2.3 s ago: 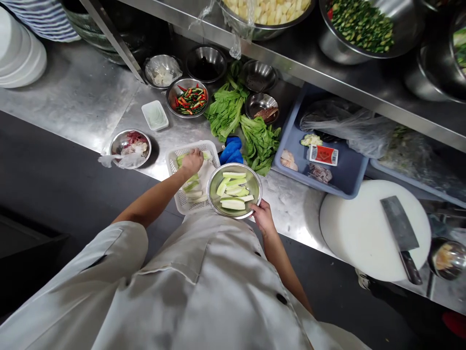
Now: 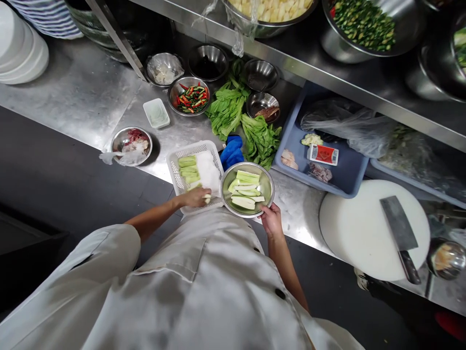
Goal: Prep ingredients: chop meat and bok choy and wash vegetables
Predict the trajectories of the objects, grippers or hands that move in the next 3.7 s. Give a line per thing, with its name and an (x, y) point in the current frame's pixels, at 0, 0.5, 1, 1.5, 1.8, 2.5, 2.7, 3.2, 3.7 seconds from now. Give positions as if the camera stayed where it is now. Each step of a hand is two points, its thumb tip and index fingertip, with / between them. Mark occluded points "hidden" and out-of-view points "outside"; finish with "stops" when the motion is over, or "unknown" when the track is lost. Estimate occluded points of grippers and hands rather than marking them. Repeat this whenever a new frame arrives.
steel bowl of cucumber strips: (247, 190) (231, 189) (231, 189) (228, 188) (230, 188) (229, 188) (229, 189) (229, 189) (228, 184)
left hand: (204, 203)/(207, 198) (210, 170)/(213, 164) (189, 167)/(191, 161) (202, 164)/(205, 157) (187, 174)/(188, 169) (195, 174)/(197, 166) (195, 174)/(198, 165) (195, 175)/(198, 165) (142, 154)/(141, 155)
right hand: (259, 206)/(261, 204) (246, 202)/(247, 200) (246, 203)/(246, 200) (244, 201)/(245, 199) (245, 202)/(246, 199) (244, 201)/(245, 200) (243, 201)/(245, 199) (243, 202)/(244, 199) (241, 200)/(242, 196)

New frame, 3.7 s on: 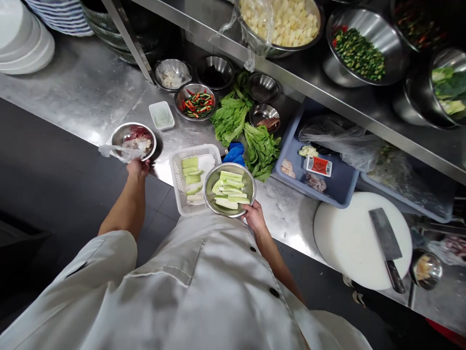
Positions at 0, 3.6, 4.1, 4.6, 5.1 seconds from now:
steel bowl of raw meat with plastic bag: (133, 143) hidden outside outside outside
right hand: (242, 207)/(242, 202) outside outside outside unknown

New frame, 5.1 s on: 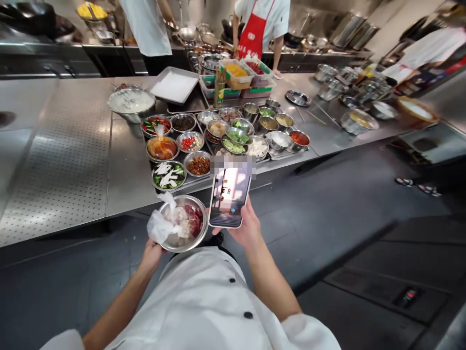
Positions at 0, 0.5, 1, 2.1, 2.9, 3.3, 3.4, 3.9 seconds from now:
steel bowl of raw meat with plastic bag: (182, 223) (199, 197) (201, 184) hidden (205, 182) (208, 182) (210, 183) (202, 162)
smartphone in white case: (230, 193) (256, 173) (252, 158) (259, 145) (259, 146) (262, 148) (268, 157) (255, 173)
left hand: (170, 237)/(167, 230) (194, 211)/(187, 205) (194, 197)/(188, 191) unknown
right hand: (241, 205)/(232, 187) (254, 196)/(254, 170) (249, 179)/(252, 157) (260, 160)/(256, 146) (260, 157)/(255, 146) (264, 162)/(261, 149) (266, 172)/(268, 155) (257, 179)/(259, 169)

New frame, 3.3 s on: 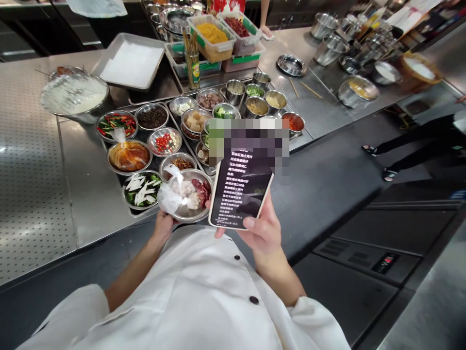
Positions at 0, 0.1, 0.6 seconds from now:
steel bowl of raw meat with plastic bag: (191, 194) (192, 195) (181, 171)
smartphone in white case: (242, 182) (252, 188) (240, 193)
left hand: (180, 211)/(176, 205) (180, 210)/(176, 204) (169, 184)/(166, 179)
right hand: (244, 218)/(243, 175) (248, 221)/(253, 178) (241, 206)/(245, 184)

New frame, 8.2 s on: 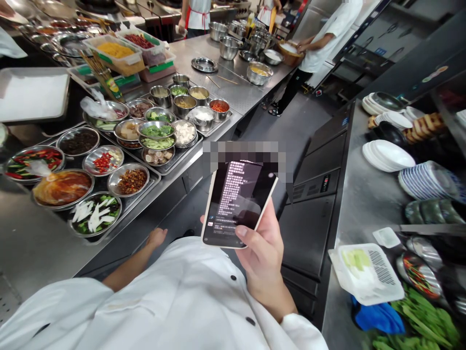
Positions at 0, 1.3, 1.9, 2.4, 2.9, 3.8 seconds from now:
smartphone in white case: (239, 202) (218, 201) (209, 202) (224, 204) (244, 206) (230, 197)
steel tray holding six ingredient bowls: (82, 180) (72, 185) (55, 201) (74, 186) stops
left hand: (171, 231)/(167, 235) (125, 213)/(124, 206) (108, 234)/(104, 232) (143, 206)/(145, 206) (165, 169)/(167, 171) (152, 184)/(154, 183)
right hand: (237, 224)/(241, 192) (217, 222)/(224, 189) (209, 219)/(214, 189) (222, 219)/(229, 195) (240, 221)/(248, 198) (226, 212)/(234, 191)

